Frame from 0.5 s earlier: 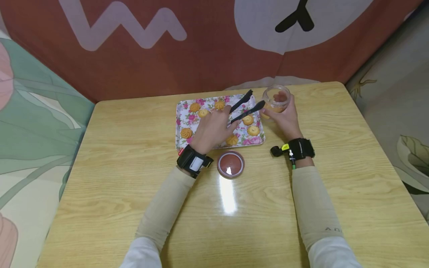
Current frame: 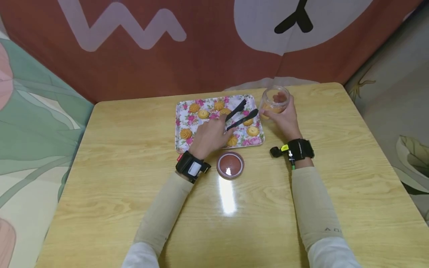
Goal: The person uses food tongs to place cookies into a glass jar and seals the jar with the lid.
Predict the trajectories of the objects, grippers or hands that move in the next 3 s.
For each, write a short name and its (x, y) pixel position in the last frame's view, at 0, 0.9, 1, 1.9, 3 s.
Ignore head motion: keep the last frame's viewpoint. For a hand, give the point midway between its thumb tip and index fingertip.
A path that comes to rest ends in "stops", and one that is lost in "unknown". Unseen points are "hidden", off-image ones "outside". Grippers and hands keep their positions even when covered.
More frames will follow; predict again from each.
black food tongs: (235, 118) (237, 125) (237, 125) (237, 123) (242, 107)
pale round butter cookie: (248, 121) (248, 121) (248, 121) (246, 119) (253, 101)
left hand: (232, 125) (233, 132) (233, 132) (233, 130) (236, 115)

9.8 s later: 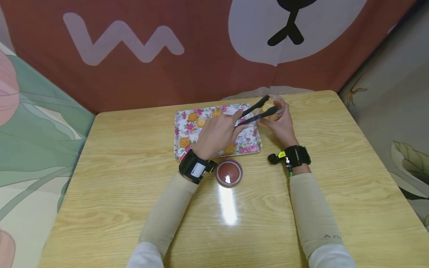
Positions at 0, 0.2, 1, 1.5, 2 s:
left hand: (246, 120) (249, 115) (254, 110) stops

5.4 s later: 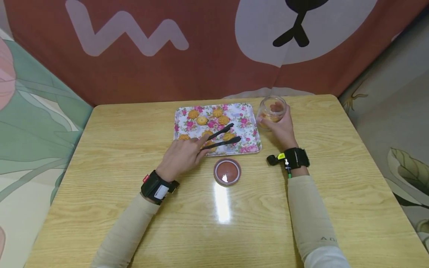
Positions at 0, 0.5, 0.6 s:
black food tongs: (217, 139) (229, 130) (233, 125)
golden swirl cookie: (229, 137) (240, 127) (244, 122)
left hand: (211, 145) (221, 134) (223, 132)

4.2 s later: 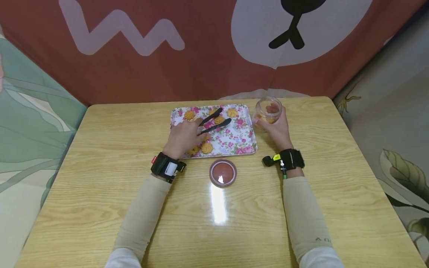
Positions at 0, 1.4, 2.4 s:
golden ridged cookie: (219, 120) (220, 120) (226, 111)

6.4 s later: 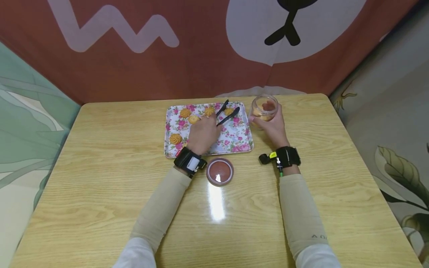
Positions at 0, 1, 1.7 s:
black food tongs: (224, 114) (222, 109) (239, 101)
golden swirl cookie: (229, 112) (230, 103) (248, 94)
left hand: (221, 123) (219, 116) (232, 111)

